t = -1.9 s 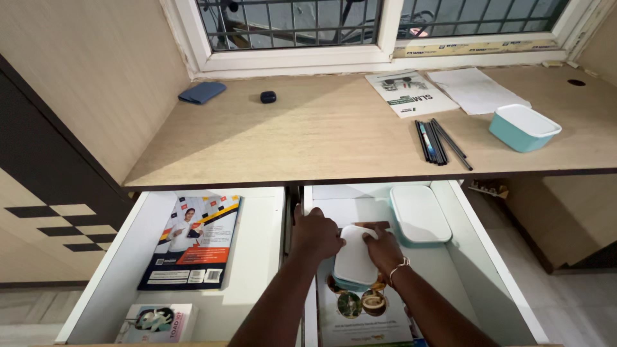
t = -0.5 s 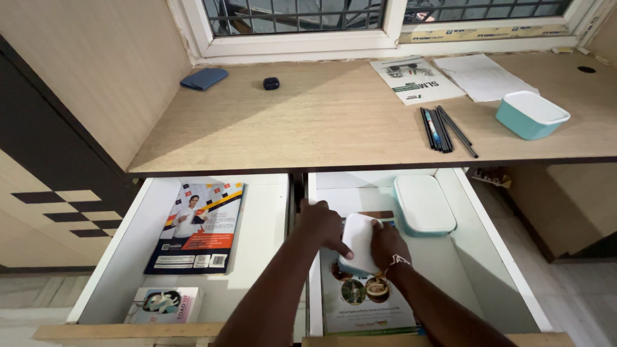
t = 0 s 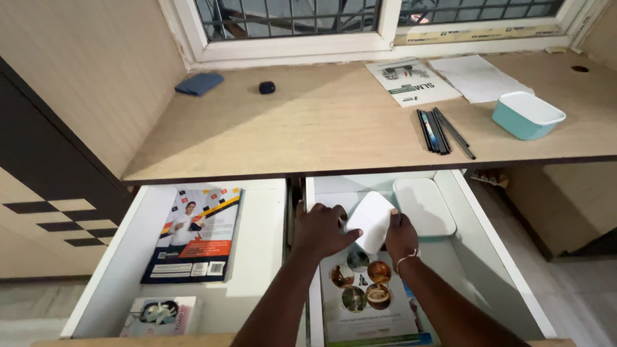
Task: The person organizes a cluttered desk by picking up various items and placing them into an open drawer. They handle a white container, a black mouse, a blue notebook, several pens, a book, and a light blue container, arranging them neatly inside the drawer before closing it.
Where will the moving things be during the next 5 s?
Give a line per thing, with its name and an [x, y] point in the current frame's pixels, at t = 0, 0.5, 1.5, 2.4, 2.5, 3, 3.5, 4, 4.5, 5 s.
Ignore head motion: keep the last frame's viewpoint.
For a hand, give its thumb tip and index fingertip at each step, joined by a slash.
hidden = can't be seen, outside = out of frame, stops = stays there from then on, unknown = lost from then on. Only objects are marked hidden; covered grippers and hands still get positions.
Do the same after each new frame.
small teal container with white lid: [370, 222] [374, 209] [264, 211] [220, 304] [224, 309] [221, 319] [229, 320] [229, 320] [229, 320] hidden
left hand: [359, 235]/[339, 218] [352, 210]/[339, 203] [235, 200]/[231, 199] [201, 287]/[199, 295] [202, 297]/[206, 291] [201, 300]/[205, 294] [207, 285]/[208, 286] [253, 204]/[250, 185] [275, 171]/[264, 155] [275, 154]/[262, 137]
right hand: [395, 211]/[391, 219] [405, 206]/[398, 207] [293, 220]/[301, 174] [237, 280]/[246, 280] [239, 282]/[247, 283] [242, 299]/[251, 294] [240, 222]/[243, 220] [296, 181]/[299, 159] [298, 166]/[299, 151] [280, 152]/[282, 132]

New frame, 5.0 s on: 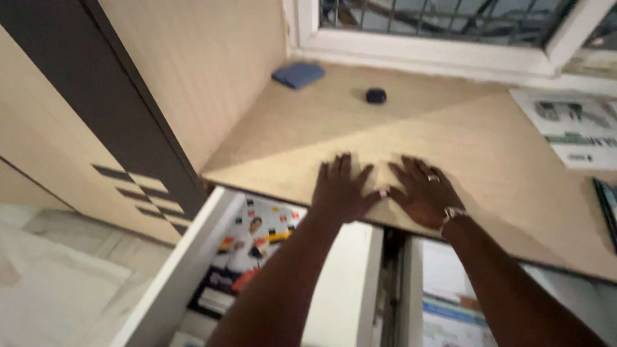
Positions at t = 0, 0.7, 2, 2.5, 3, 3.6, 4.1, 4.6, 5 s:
small dark blue mouse-like case: [376, 95] [376, 95] [382, 110] [381, 115] [389, 144] [391, 154] [393, 164] [382, 201] [294, 253]
left hand: [384, 195]/[368, 164] [382, 156]/[366, 131] [380, 125]/[369, 100] [378, 128]/[374, 106] [372, 125]/[371, 128] [379, 136]/[373, 120] [378, 176]/[371, 149] [345, 207]/[345, 179] [242, 277]/[252, 251]
right hand: [388, 191]/[395, 163] [380, 157]/[396, 132] [376, 118]/[386, 94] [386, 126]/[383, 103] [389, 154]/[390, 134] [389, 163]/[393, 143] [389, 176]/[397, 152] [378, 214]/[384, 184] [289, 274]/[292, 236]

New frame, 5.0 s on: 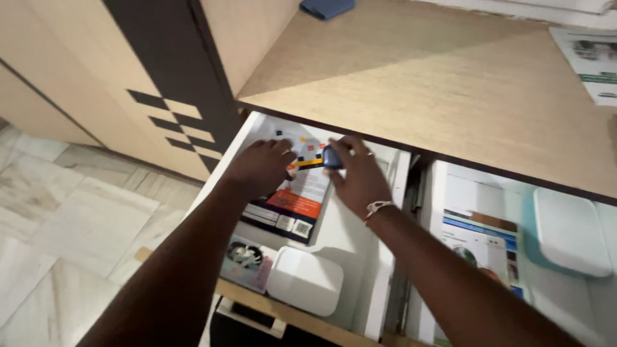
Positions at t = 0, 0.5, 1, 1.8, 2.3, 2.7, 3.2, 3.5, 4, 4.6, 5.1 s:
small dark blue mouse-like case: [333, 156] [272, 229] [263, 243] [248, 233] [228, 244] [215, 252] stops
left hand: [283, 179]/[291, 160] [242, 246]/[244, 233] [224, 257]/[244, 236] [233, 209]/[237, 202] [232, 210]/[238, 177] [219, 192]/[235, 169] [243, 190]/[249, 165] [311, 149]/[311, 122] [338, 121]/[337, 106] [336, 84]/[335, 69] [339, 64]/[334, 45]
right hand: [327, 175]/[331, 142] [268, 250]/[266, 217] [264, 263]/[251, 232] [244, 257]/[241, 222] [238, 259]/[223, 227] [235, 251]/[217, 235] [303, 150]/[292, 136] [338, 127]/[352, 105] [348, 123]/[347, 99] [343, 85]/[344, 65] [349, 72]/[347, 45]

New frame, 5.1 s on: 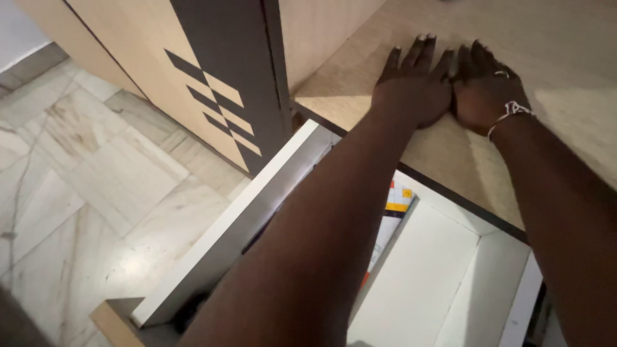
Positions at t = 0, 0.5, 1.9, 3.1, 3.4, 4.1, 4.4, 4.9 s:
blue wallet-like notebook: outside outside outside outside [466, 8] [464, 26] [469, 43] [483, 82]
left hand: [450, 81]/[449, 46] [450, 53]/[448, 20] [467, 23]/[455, 1] [455, 12]/[450, 14] [463, 33]/[454, 32] [467, 53]/[465, 24] [465, 83]/[467, 45] [473, 129]/[480, 105]
right hand: [452, 90]/[463, 47] [454, 67]/[458, 45] [463, 46]/[487, 18] [462, 46]/[490, 18] [488, 40]/[521, 1] [489, 60]/[485, 42] [492, 79]/[488, 50] [506, 122]/[499, 91]

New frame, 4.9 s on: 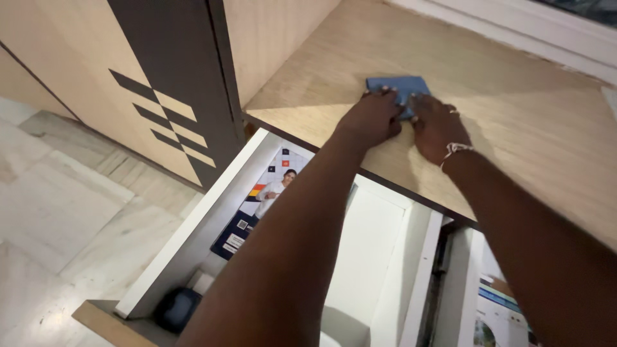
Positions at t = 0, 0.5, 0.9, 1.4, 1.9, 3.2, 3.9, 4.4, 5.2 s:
blue wallet-like notebook: [398, 93] [414, 129] [411, 166] [310, 195] [275, 207] [289, 184] [279, 178] stops
left hand: [396, 128]/[399, 110] [410, 168]/[413, 144] [373, 179]/[365, 178] [297, 188]/[294, 205] [265, 207]/[261, 199] [283, 197]/[271, 199] [336, 205]/[338, 183] [544, 259]/[532, 211] [571, 242]/[549, 189]
right hand: [417, 121]/[410, 100] [431, 163]/[429, 138] [437, 202]/[432, 175] [330, 244]/[317, 217] [307, 287]/[310, 254] [309, 297]/[314, 261] [449, 244]/[436, 224] [608, 285]/[612, 252] outside

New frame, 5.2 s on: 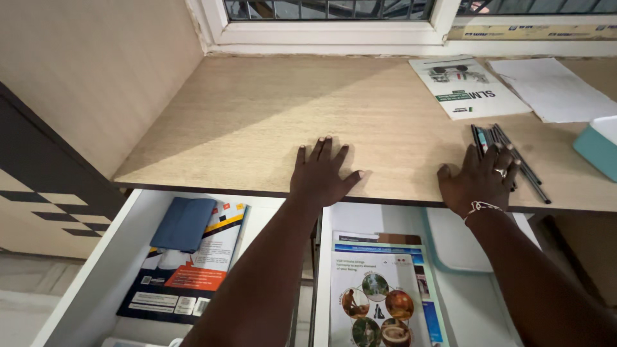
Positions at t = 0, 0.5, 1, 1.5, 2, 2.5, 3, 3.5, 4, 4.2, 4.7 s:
grey pen: [523, 160] [505, 139] [513, 142] [523, 150] [536, 154] [555, 161] [567, 119] [405, 184] [360, 222] [357, 216] [357, 207]
left hand: [362, 174]/[345, 144] [362, 172]/[344, 143] [361, 172]/[344, 142] [362, 171]/[344, 142] [362, 173]/[344, 143] [362, 174]/[344, 143] [363, 174]/[345, 144] [358, 169]/[345, 142] [352, 167]/[341, 144] stops
right hand: [447, 171]/[475, 149] [518, 154]/[529, 147] [525, 159]/[525, 163] [529, 161]/[550, 175] [554, 171]/[559, 182] [574, 186]/[580, 191] [582, 152]/[598, 153] [428, 201]/[430, 193] [391, 234]/[378, 218] [385, 227]/[373, 212] [380, 236]/[371, 203]

